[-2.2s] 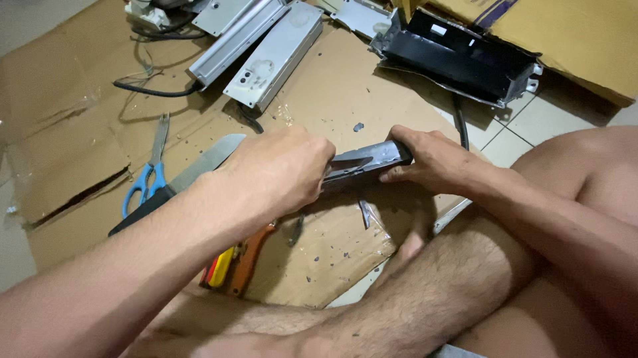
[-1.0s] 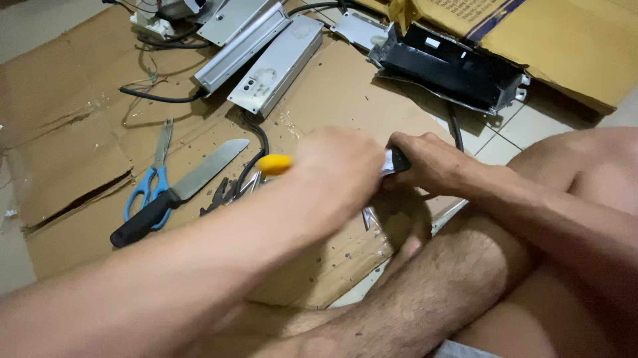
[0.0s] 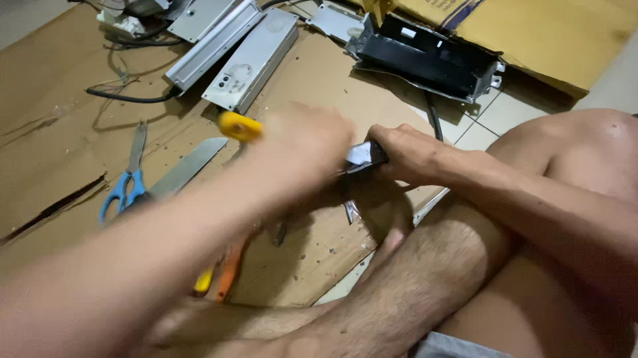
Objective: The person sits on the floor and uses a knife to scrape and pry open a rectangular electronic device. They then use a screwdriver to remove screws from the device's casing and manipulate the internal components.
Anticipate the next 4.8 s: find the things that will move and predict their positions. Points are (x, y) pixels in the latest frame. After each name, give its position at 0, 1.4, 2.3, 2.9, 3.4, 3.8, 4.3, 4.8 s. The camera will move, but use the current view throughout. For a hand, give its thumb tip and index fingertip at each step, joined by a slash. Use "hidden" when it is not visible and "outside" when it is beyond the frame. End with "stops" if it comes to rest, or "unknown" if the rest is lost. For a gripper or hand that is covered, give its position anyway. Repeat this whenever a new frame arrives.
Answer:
dark gray rectangular electronic module: (349, 164) (315, 172) stops
yellow-handled knife: (279, 141) (252, 168) (244, 169) (239, 173) (240, 170) (243, 172) (232, 173) (225, 181)
left hand: (331, 153)/(320, 157) (276, 189)/(264, 166) (274, 187)/(261, 173) (271, 188)/(260, 175) (275, 180)/(259, 167) (277, 172)/(260, 165) (278, 184)/(268, 162) (278, 187)/(268, 164)
right hand: (380, 172)/(370, 141) (376, 125)/(385, 123) (374, 162)/(374, 145) (350, 157)/(377, 148) (382, 139)/(383, 152) (350, 137)/(371, 144) (348, 142)/(354, 120) (353, 148)/(354, 128)

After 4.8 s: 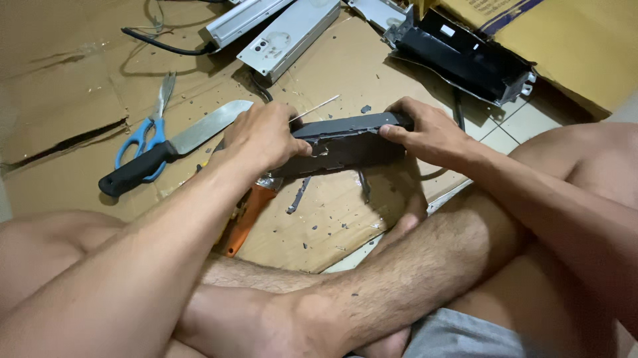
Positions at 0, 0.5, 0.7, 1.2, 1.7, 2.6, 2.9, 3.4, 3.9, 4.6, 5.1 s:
dark gray rectangular electronic module: (341, 145) (345, 145) (342, 146) (340, 142) (344, 141) (347, 139) (333, 134) (329, 171) (323, 157) (316, 158) (325, 159)
yellow-handled knife: (274, 127) (272, 154) (232, 165) (197, 180) (214, 185) (214, 185) (214, 185) (214, 185) (215, 192) (172, 202) (176, 182)
left hand: (308, 154)/(300, 132) (304, 157)/(298, 133) (292, 139)/(275, 117) (223, 177)/(200, 161) (329, 141)/(296, 124) (338, 142)/(300, 133) (304, 158)/(288, 130) (310, 200)/(288, 170) (228, 205)/(207, 190) (190, 194)/(194, 191) (185, 181)/(186, 170)
right hand: (384, 129)/(386, 112) (385, 141)/(390, 118) (378, 155)/(395, 117) (373, 141)/(392, 124) (382, 132)/(401, 129) (365, 140)/(404, 115) (371, 142)/(392, 111) (363, 198)/(365, 137) (365, 183)/(372, 136) (312, 191)/(330, 141) (361, 201)/(362, 136)

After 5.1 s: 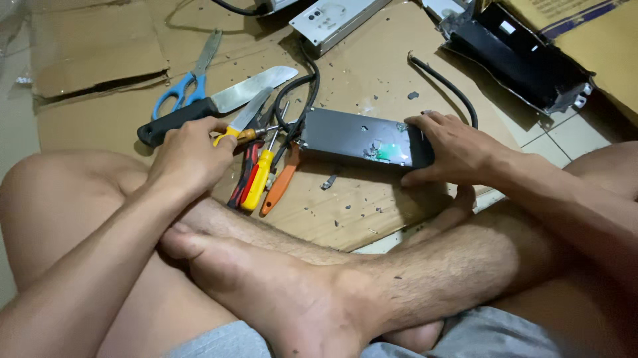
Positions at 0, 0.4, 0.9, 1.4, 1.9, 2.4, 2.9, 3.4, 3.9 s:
yellow-handled knife: (232, 130) (241, 133) (252, 140) (268, 151) (255, 139) (242, 129) (238, 164) (239, 171) (240, 169)
left hand: (228, 136)/(228, 128) (240, 150)/(232, 132) (246, 151)/(233, 128) (255, 152)/(240, 138) (263, 152)/(251, 143) (256, 120)/(256, 155) (239, 157)/(231, 182) (256, 162)/(243, 187) (259, 156)/(245, 183)
right hand: (400, 186)/(408, 122) (406, 172)/(419, 121) (395, 166)/(416, 118) (379, 168)/(394, 112) (375, 164)/(395, 117) (351, 155)/(380, 122) (346, 162)/(378, 121) stops

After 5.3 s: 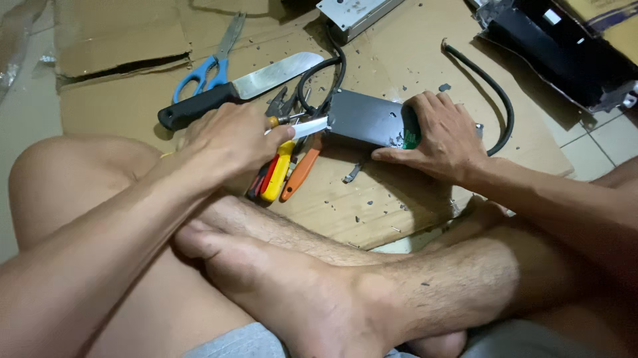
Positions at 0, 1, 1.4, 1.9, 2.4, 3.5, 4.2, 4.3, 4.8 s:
yellow-handled knife: (269, 136) (278, 140) (282, 149) (276, 185) (284, 178) (290, 147) (294, 141) (296, 146) (322, 158)
left hand: (282, 135)/(261, 159) (283, 128)/(253, 163) (291, 141)/(268, 168) (307, 150)/(305, 174) (307, 136)/(314, 161) (311, 106)/(315, 128) (315, 110)/(305, 140) (322, 118)/(309, 153) (354, 120)/(343, 154)
right hand: (374, 156)/(408, 114) (370, 164)/(406, 121) (427, 173)/(449, 121) (430, 184)/(444, 132) (427, 179)/(445, 127) (427, 177)/(441, 126) (423, 176)/(441, 126) (426, 177)/(442, 126) (418, 184)/(438, 125)

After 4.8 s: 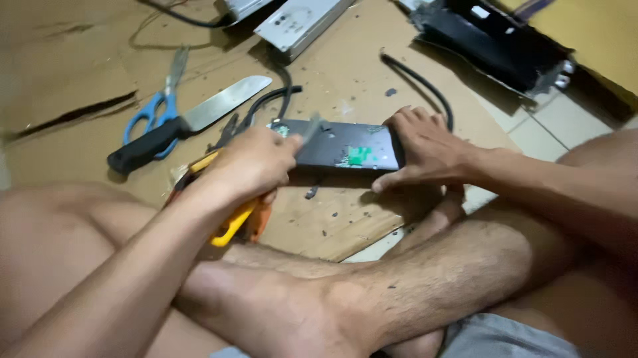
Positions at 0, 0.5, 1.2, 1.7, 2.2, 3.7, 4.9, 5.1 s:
dark gray rectangular electronic module: (341, 146) (336, 153) (341, 141) (341, 141) (343, 139) (325, 150) (357, 135) (373, 143)
yellow-handled knife: (271, 181) (209, 203) (239, 186) (265, 191) (261, 184) (244, 174) (188, 150) (189, 152)
orange-handled brush: (261, 214) (261, 214) (261, 214) (261, 214) (261, 214) (261, 214) (295, 201) (331, 226)
flat gray rubbery fragment: (326, 125) (351, 104) (388, 72) stops
left hand: (295, 140)/(293, 174) (223, 172)/(232, 182) (257, 159)/(263, 180) (273, 156)/(287, 177) (272, 153)/(285, 174) (250, 192)/(220, 138) (215, 174)/(207, 175) (207, 165)/(206, 169)
right hand: (375, 190)/(387, 130) (293, 129)/(302, 118) (325, 166)/(353, 126) (325, 173)/(353, 128) (327, 169)/(354, 129) (315, 146)/(306, 123) (373, 158)/(350, 103) (400, 153)/(357, 115)

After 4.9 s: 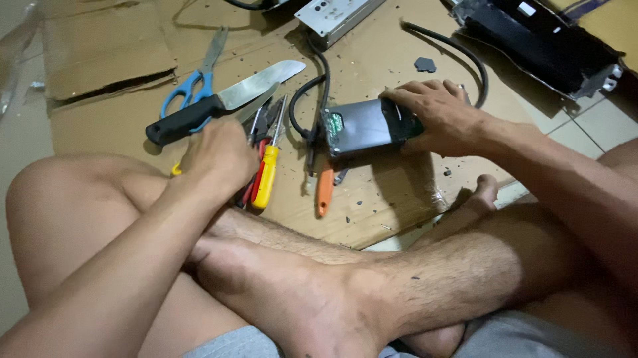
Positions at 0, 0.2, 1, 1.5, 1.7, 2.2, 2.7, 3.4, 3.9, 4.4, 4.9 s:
dark gray rectangular electronic module: (389, 125) (406, 133) (403, 138) (398, 136) (399, 136) (400, 134) (410, 129) stops
amber-handled screwdriver: (245, 130) (245, 131) (321, 159) (335, 149) (337, 146) (328, 144) (300, 148) (291, 155) (292, 161) stops
orange-handled brush: (325, 184) (361, 210) (349, 204) stops
flat gray rubbery fragment: hidden hidden hidden hidden hidden (352, 130) (350, 127) hidden hidden (308, 209) (308, 209)
left hand: (248, 152)/(239, 153) (245, 141)/(241, 147) (326, 170)/(309, 176) (331, 155)/(334, 183) (337, 154)/(333, 180) (331, 144)/(329, 164) (308, 149)/(303, 160) (299, 152)/(294, 170) (299, 155)/(291, 172) stops
right hand: (404, 149)/(385, 93) (434, 145)/(392, 105) (458, 70)/(454, 100) (458, 71)/(449, 96) (455, 75)/(449, 98) (447, 72)/(454, 73) (379, 172)/(367, 125) (361, 161)/(357, 134) (372, 173)/(359, 141) (368, 178)/(357, 144) (364, 174)/(363, 145)

